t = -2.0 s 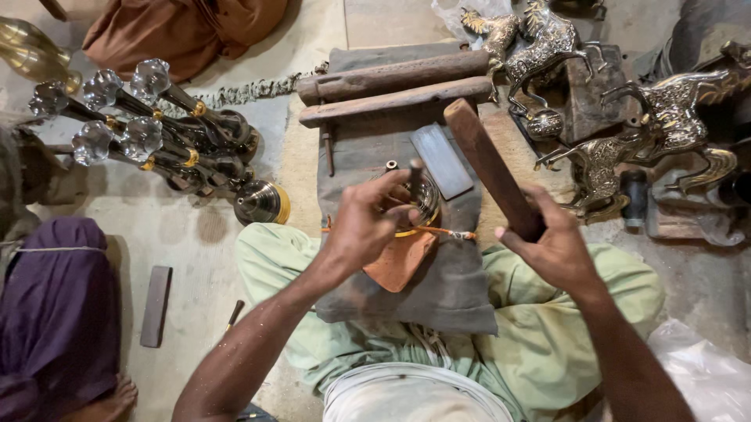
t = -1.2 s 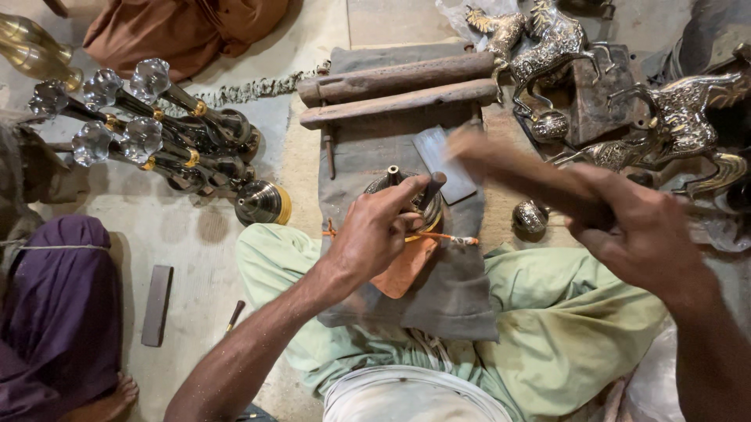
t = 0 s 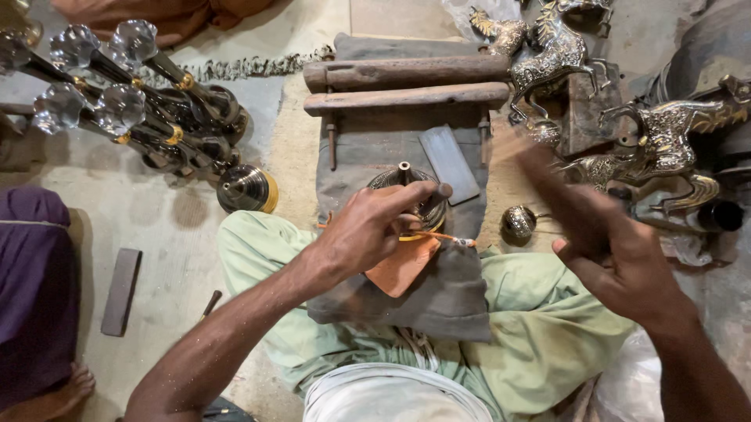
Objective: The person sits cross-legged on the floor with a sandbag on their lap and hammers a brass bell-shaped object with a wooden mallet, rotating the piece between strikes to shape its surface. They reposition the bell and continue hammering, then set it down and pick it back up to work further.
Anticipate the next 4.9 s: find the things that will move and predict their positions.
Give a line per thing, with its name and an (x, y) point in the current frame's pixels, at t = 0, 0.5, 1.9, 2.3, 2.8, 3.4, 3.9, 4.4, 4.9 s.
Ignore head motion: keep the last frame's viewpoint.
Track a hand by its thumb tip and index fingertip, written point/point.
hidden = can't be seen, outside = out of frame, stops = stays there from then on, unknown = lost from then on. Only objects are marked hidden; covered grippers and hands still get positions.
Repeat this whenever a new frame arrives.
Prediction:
wooden mallet stick: (556, 196) (518, 213) (534, 233) (561, 233) (512, 235) (519, 237) (551, 243) (551, 244) (510, 245)
small dark metal chisel: (433, 200) (428, 206) (416, 208) (411, 209) (403, 209) (399, 210) (385, 208) (375, 204) (371, 204)
left hand: (411, 225)/(436, 187) (402, 234)/(431, 194) (381, 226)/(417, 197) (388, 231)/(410, 199) (376, 231)/(406, 198) (368, 239)/(398, 204) (362, 232)/(391, 201) (352, 228)/(382, 195) (353, 224)/(379, 198)
right hand: (556, 247)/(572, 183) (558, 258)/(556, 197) (526, 275)/(555, 214) (536, 276)/(584, 207) (532, 286)/(539, 231) (525, 290)/(547, 238) (532, 287)/(544, 238) (536, 284)/(576, 223) (529, 286)/(534, 239)

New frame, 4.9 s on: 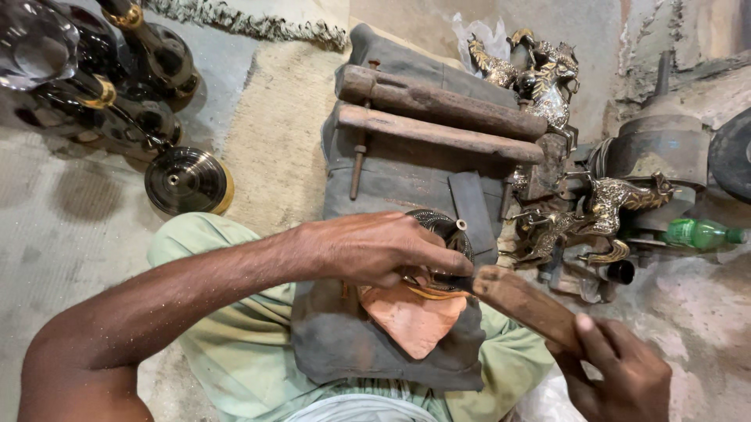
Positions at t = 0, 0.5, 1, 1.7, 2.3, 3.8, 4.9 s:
wooden mallet stick: (536, 313) (615, 322) (537, 310) (647, 319) (632, 301) (586, 278) (524, 276)
small dark metal chisel: (455, 281) (451, 276) (442, 272) (438, 261) (431, 249) (384, 157) (446, 192)
left hand: (425, 299)/(469, 278) (417, 294)/(469, 279) (408, 291)/(459, 268) (404, 265)/(451, 253) (400, 255)/(445, 243) (390, 185)/(396, 155) (461, 228)/(437, 203)
right hand: (547, 352)/(572, 318) (566, 342)/(601, 304) (558, 351)/(584, 307) (577, 337)/(604, 290) (582, 320)/(623, 288) (556, 320)/(600, 295) (503, 314)/(509, 267)

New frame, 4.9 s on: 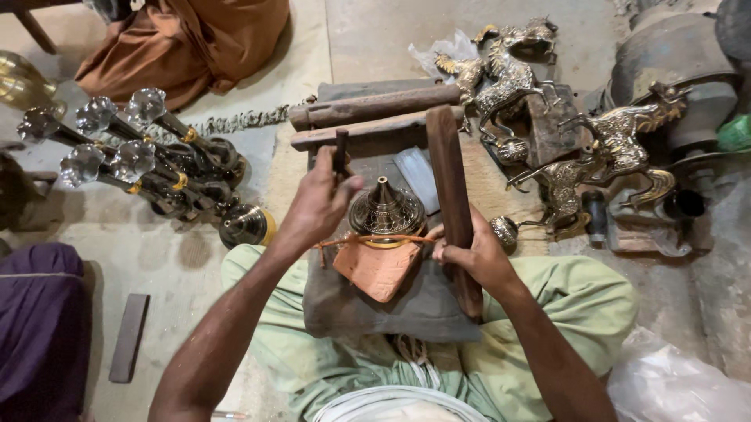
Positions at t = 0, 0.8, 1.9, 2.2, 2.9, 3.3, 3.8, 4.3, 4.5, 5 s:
wooden mallet stick: (453, 209) (483, 180) (510, 169) (500, 185) (497, 194) (492, 201) (527, 182) (494, 210) (497, 213) (541, 194)
small dark metal chisel: (340, 156) (429, 192) (421, 192) (420, 194) (418, 199) (414, 203) (412, 203) (408, 206) (406, 208) (398, 208)
left hand: (362, 178)/(344, 168) (416, 218)/(426, 176) (396, 218)/(425, 180) (403, 215)/(422, 181) (398, 230)/(421, 189) (398, 226)/(417, 188) (394, 232)/(414, 194) (382, 227)/(411, 198) (386, 226)/(410, 193) (381, 231)/(404, 194)
right hand: (442, 246)/(439, 206) (516, 227)/(510, 183) (539, 220)/(537, 177) (547, 219)/(537, 173) (545, 223)/(533, 181) (541, 232)/(526, 186) (521, 232)/(535, 180) (525, 248)/(519, 200) (526, 251)/(523, 204) (521, 242)/(546, 202)

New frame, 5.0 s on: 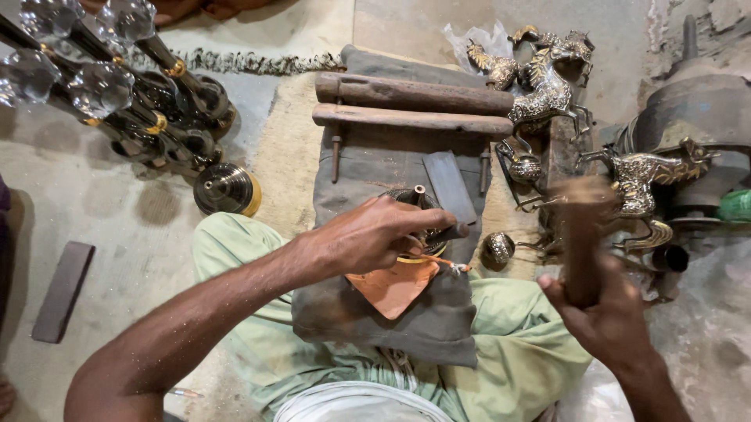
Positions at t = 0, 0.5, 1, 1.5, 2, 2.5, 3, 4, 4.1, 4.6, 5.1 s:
wooden mallet stick: (582, 240) (540, 253) (581, 252) (573, 246) (530, 258) (598, 251) (543, 257) (535, 240) (557, 231) (586, 230) (527, 238)
small dark metal chisel: (446, 234) (443, 234) (438, 235) (428, 235) (420, 231) (410, 230) (403, 228) (399, 223) (399, 223) (387, 216) (385, 214)
left hand: (418, 254)/(459, 222) (418, 266)/(447, 225) (413, 267)/(440, 228) (404, 269)/(429, 230) (395, 261)/(425, 225) (382, 256)/(420, 226) (378, 243)/(413, 224) (370, 232)/(408, 213) (364, 230)/(408, 213) (358, 221)/(399, 209) (361, 222)/(395, 207)
right hand: (548, 284)/(584, 249) (545, 287)/(565, 247) (546, 282)/(587, 248) (541, 279)/(578, 244) (548, 274)/(571, 243) (557, 273)/(578, 253) (557, 280)/(565, 246) (528, 258)/(523, 247) (524, 250)/(535, 234) (523, 239)/(529, 222) (538, 241)/(555, 211)

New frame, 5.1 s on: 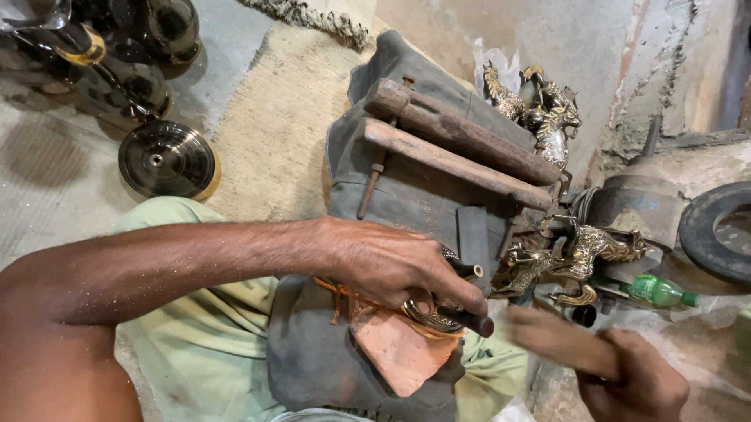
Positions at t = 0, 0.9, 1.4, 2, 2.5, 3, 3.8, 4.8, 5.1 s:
wooden mallet stick: (566, 342) (563, 334) (534, 335) (518, 339) (560, 296) (632, 274) (613, 263) (569, 287) (594, 261)
small dark metal chisel: (469, 320) (462, 307) (448, 280) (521, 274) (537, 292) (528, 283) (522, 278) (529, 292) (547, 295)
left hand: (429, 315)/(488, 319) (414, 302)/(473, 301) (414, 287)/(462, 284) (514, 303)/(536, 268) (496, 295)/(564, 279) (480, 294)/(555, 270) (478, 292)/(546, 264) (486, 297)/(546, 275) (491, 301)/(571, 281)
right hand: (578, 351)/(603, 327) (598, 358)/(613, 336) (560, 367)/(587, 340) (493, 364)/(509, 345) (562, 339)/(594, 307) (662, 328)/(695, 299) (662, 300)/(687, 271) (603, 336)/(624, 298) (587, 316)/(608, 279)

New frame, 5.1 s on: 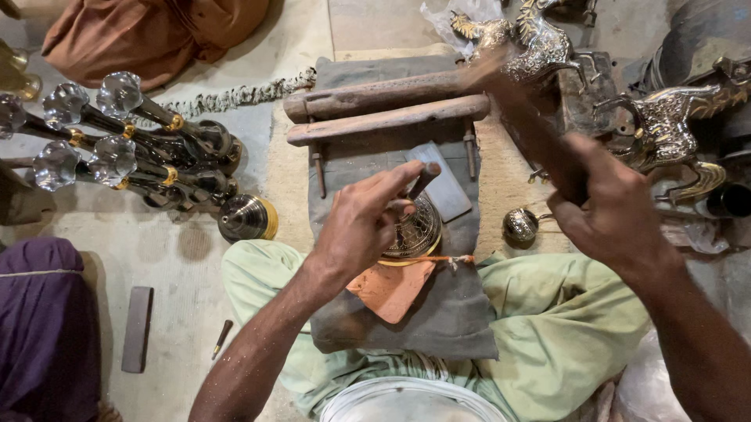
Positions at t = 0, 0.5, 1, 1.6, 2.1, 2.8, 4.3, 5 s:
wooden mallet stick: (534, 131) (498, 172) (436, 91) (496, 150) (542, 147) (540, 136) (486, 111) (502, 135)
small dark metal chisel: (421, 183) (414, 188) (357, 187) (367, 175) (388, 194) (386, 183) (369, 174) (378, 173)
left hand: (380, 209)/(420, 161) (381, 216)/(416, 172) (382, 204)/(347, 170) (379, 200)/(365, 155) (379, 209)/(394, 178) (366, 201)/(381, 163) (367, 194)/(361, 151) (374, 197)/(373, 152)
right hand: (560, 190)/(565, 141) (559, 201)/(549, 160) (531, 131)/(499, 72) (578, 176)/(550, 112) (566, 198)/(582, 134) (567, 189)/(579, 130) (569, 150)/(552, 103) (579, 174)/(557, 113)

